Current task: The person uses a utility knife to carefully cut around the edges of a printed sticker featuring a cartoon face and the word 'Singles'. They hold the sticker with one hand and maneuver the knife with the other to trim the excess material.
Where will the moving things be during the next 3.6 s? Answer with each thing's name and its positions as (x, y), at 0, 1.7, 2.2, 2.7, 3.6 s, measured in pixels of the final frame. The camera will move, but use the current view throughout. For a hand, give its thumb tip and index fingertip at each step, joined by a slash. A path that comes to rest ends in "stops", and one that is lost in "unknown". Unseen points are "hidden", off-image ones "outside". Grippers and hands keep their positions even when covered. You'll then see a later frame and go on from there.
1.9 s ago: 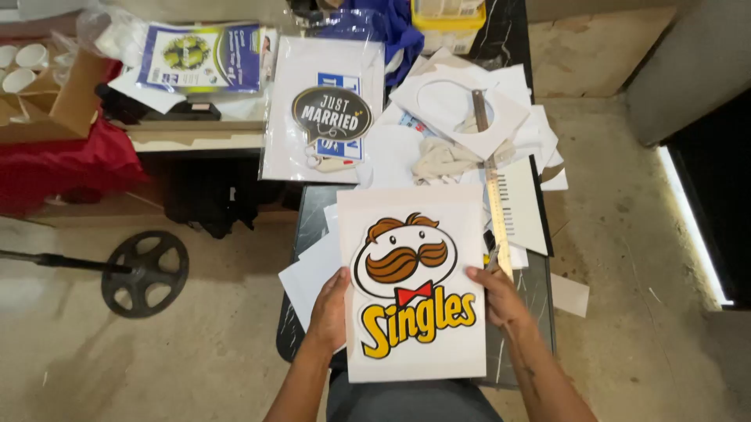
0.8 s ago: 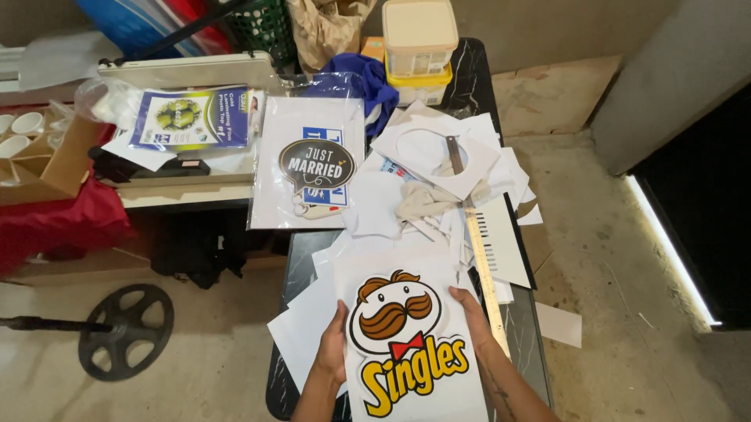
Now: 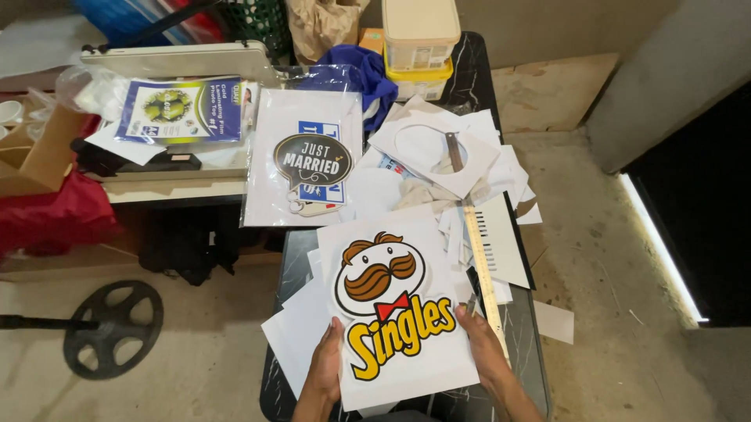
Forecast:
Singles cartoon face sticker: (392, 305) hidden hidden (409, 289) (378, 309)
white sheet border with logo-shaped cutout: (397, 307) (373, 255) (414, 192) (424, 165) (424, 165)
black and yellow utility knife: (472, 307) hidden hidden hidden (456, 337)
left hand: (333, 317)/(355, 308) (323, 276)/(343, 267) (376, 202)/(375, 202) (369, 304)/(375, 294) (321, 331)/(337, 317)

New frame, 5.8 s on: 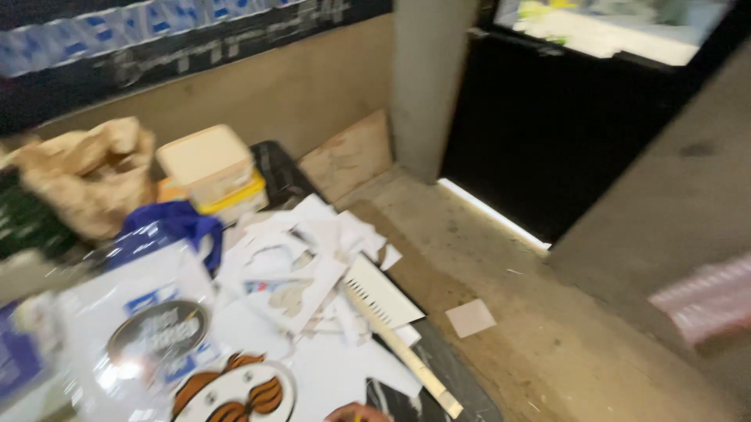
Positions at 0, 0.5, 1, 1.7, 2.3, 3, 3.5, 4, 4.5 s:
Singles cartoon face sticker: (238, 396) outside outside outside outside outside stops
black and yellow utility knife: hidden (363, 379) (371, 402) (374, 416) outside (341, 400) stops
right hand: (348, 419)/(344, 406) (346, 375)/(337, 356) (342, 402)/(335, 383) (361, 399)/(350, 395) (374, 420)/(359, 413) (324, 417)/(319, 418) (322, 419)/(317, 414) (320, 421)/(306, 413) (323, 421)/(309, 417)

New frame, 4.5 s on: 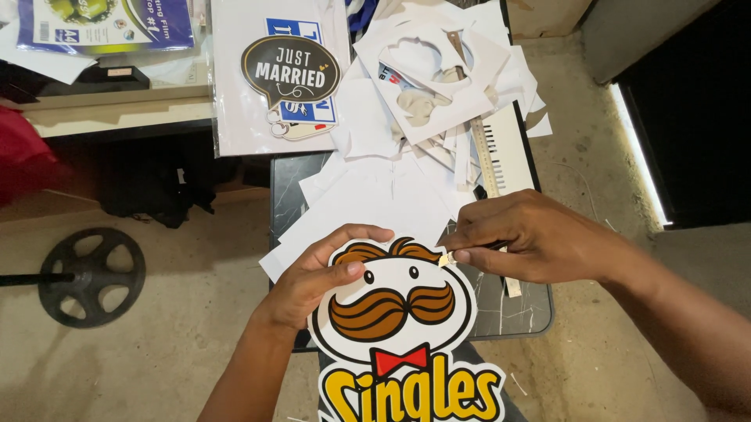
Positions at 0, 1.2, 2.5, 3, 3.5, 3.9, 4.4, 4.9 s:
right hand: (460, 260)/(437, 246) (458, 262)/(440, 249) (469, 268)/(448, 260) (461, 270)/(446, 260) (464, 274)/(452, 269) (468, 274)/(453, 267) (468, 274)/(455, 268) (467, 274)/(447, 266)

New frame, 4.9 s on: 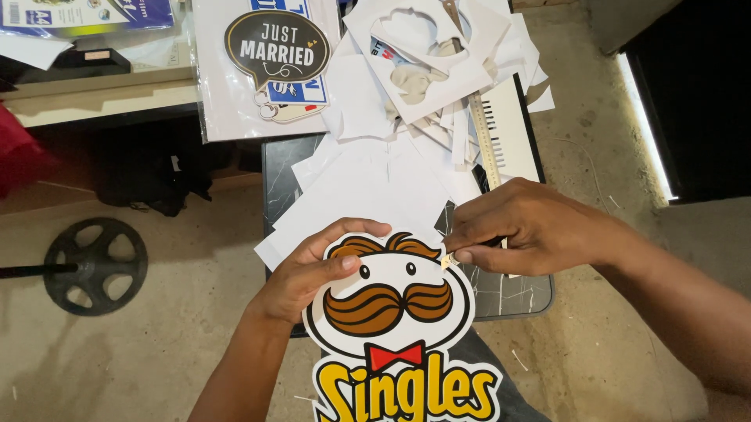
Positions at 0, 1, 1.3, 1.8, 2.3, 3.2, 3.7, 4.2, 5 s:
black and yellow utility knife: (487, 245) (487, 248) (488, 249) (488, 251) (489, 252) (491, 254) (491, 256) (492, 259) (493, 266)
left hand: (358, 258)/(382, 229) (354, 258)/(379, 229) (354, 257)/(377, 229) (353, 255)/(376, 227) (352, 256)/(374, 227) (349, 254)/(372, 226) stops

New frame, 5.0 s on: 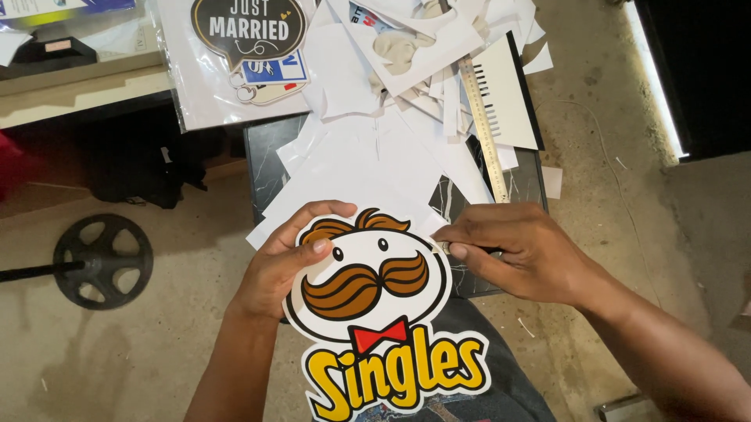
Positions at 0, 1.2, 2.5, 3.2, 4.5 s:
black and yellow utility knife: (482, 251) (484, 265) (480, 278) (471, 278) (473, 248)
left hand: (328, 242)/(350, 211) (325, 241)/(344, 210) (321, 238)/(340, 206) (316, 232)/(334, 200) (304, 236)/(317, 199)
right hand: (454, 251)/(444, 244) (456, 262)/(443, 246) (455, 268)/(445, 250) (457, 275)/(442, 246) (455, 258)/(443, 233)

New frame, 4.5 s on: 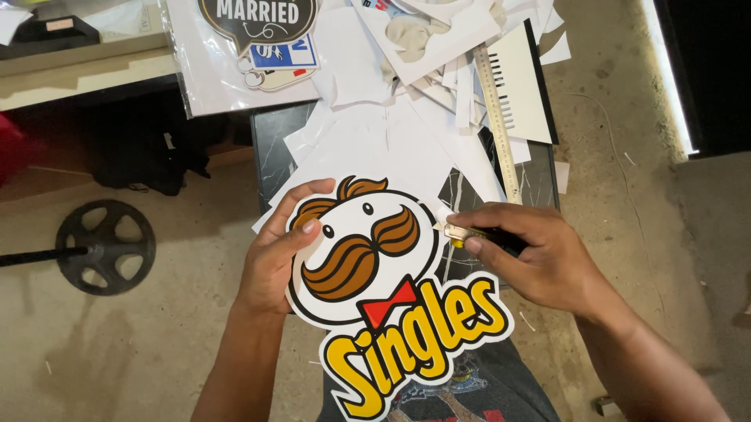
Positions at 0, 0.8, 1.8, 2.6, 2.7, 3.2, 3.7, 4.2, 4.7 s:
black and yellow utility knife: (488, 238) (488, 245) (480, 253) (481, 253) (481, 252) (477, 256) (477, 259) (475, 263) (475, 265)
right hand: (470, 248)/(457, 222) (468, 250)/(457, 224) (477, 270)/(465, 230) (483, 272)/(470, 233) (483, 271)/(470, 232) (483, 270)/(468, 233) (480, 272)/(467, 238) (475, 273)/(466, 240) (472, 281)/(468, 244)

